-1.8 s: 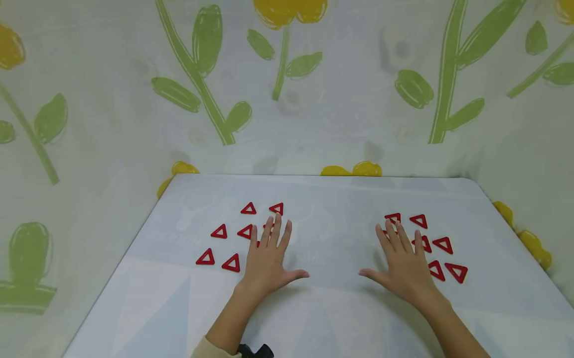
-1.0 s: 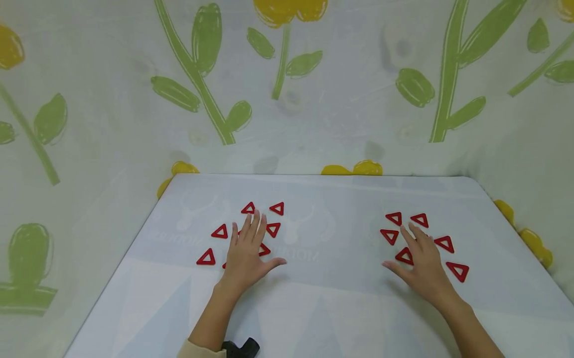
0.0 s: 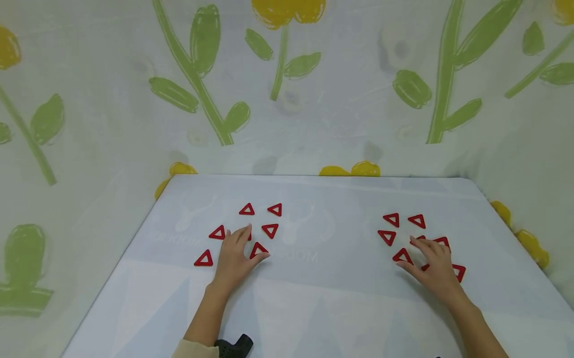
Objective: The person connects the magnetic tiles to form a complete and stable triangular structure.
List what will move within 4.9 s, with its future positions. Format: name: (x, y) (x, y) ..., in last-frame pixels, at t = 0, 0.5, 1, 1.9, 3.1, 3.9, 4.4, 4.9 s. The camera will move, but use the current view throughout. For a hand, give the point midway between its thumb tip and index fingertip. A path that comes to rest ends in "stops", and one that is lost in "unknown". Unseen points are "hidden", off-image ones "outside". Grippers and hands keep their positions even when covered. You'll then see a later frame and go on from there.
red triangular magnetic tile: (258, 251) (259, 251) (261, 252) (269, 255) (281, 256) (287, 256) (290, 257) (294, 258)
red triangular magnetic tile: (403, 257) (403, 257) (402, 256) (393, 259) (380, 261) (372, 262) (368, 262) (364, 263)
left hand: (258, 241) (258, 250) (260, 252) (269, 255) (281, 256) (287, 256) (289, 257) (293, 258)
right hand: (405, 253) (405, 257) (405, 260) (395, 263) (381, 265) (374, 265) (371, 265) (367, 266)

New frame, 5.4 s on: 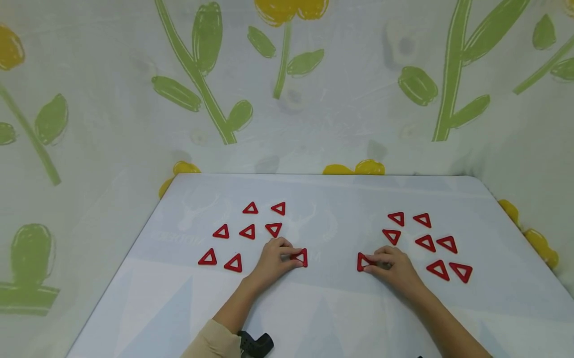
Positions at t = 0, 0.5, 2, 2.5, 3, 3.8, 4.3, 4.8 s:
red triangular magnetic tile: (301, 258) (306, 257) (320, 259) (325, 259) stops
red triangular magnetic tile: (363, 263) (358, 262) (345, 261) (342, 260) stops
left hand: (300, 258) (305, 259) (319, 260) (324, 260) stops
right hand: (365, 265) (360, 264) (347, 263) (343, 262) (341, 261) (340, 262) (347, 261) (358, 258)

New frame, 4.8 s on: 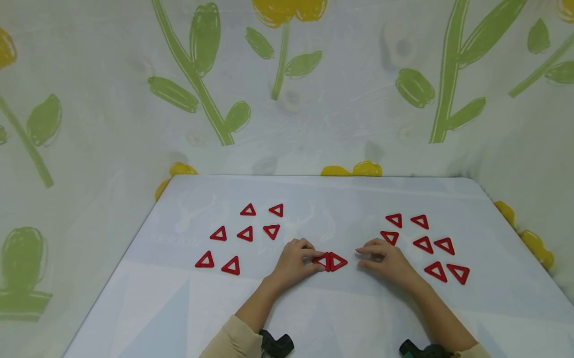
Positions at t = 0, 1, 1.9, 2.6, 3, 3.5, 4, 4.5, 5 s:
red triangular magnetic tile: (390, 238) (390, 238) (390, 239) (386, 248) (381, 252) (374, 256) (365, 260) (356, 262) (349, 263)
right hand: (357, 259) (391, 240) (388, 242) (382, 250) (380, 253) (373, 257) (363, 262) (353, 265) (345, 266)

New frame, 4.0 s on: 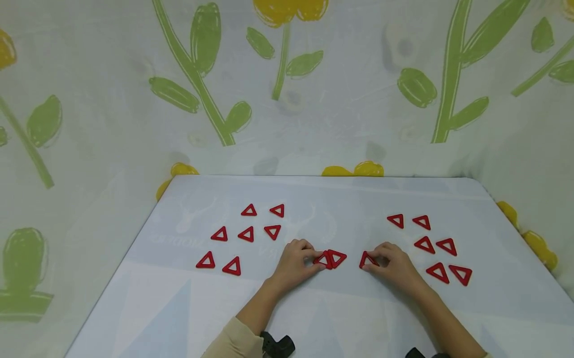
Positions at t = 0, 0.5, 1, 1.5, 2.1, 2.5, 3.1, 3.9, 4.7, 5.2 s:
red triangular magnetic tile: (367, 261) (358, 263) (350, 264) stops
right hand: (365, 262) (354, 265) (347, 266) (344, 266) (347, 265) (361, 257) (382, 238) (401, 219) (398, 222) (390, 223)

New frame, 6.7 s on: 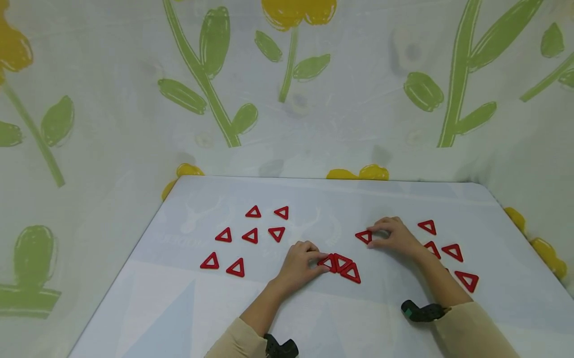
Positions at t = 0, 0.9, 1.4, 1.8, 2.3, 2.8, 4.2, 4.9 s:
red triangular magnetic tile: (352, 273) (352, 275) (351, 276) (351, 277) (349, 279) (341, 275) (334, 275) (331, 277)
red triangular magnetic tile: (365, 237) (352, 246) (348, 252) (347, 255) (348, 257) (346, 255) (345, 257) (340, 257)
right hand: (368, 239) (354, 247) (350, 253) (351, 255) (351, 257) (350, 256) (351, 259) (342, 263)

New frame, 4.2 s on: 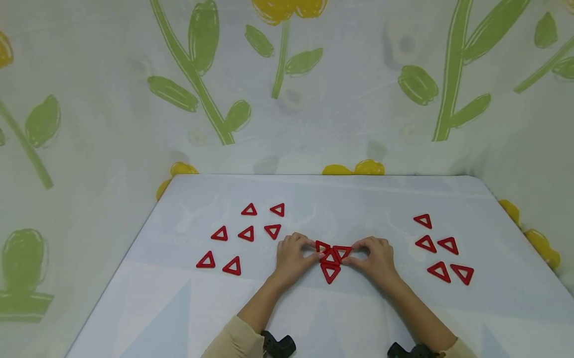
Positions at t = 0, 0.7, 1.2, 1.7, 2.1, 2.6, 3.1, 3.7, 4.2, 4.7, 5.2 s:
red triangular magnetic tile: (322, 250) (322, 253) (323, 255) (324, 255) (324, 255) (323, 260) stops
red triangular magnetic tile: (330, 271) (327, 274) (328, 274) (327, 273) (329, 274) (333, 276) (337, 273) (341, 265) (342, 263) stops
red triangular magnetic tile: (341, 253) (336, 254) (332, 254) stops
left hand: (318, 252) (320, 253) (321, 254) (323, 256) (321, 252) (322, 254) (322, 257) (321, 261) stops
right hand: (347, 255) (338, 259) (334, 260) (332, 261) (332, 260) (330, 266) (333, 273) (343, 267) stops

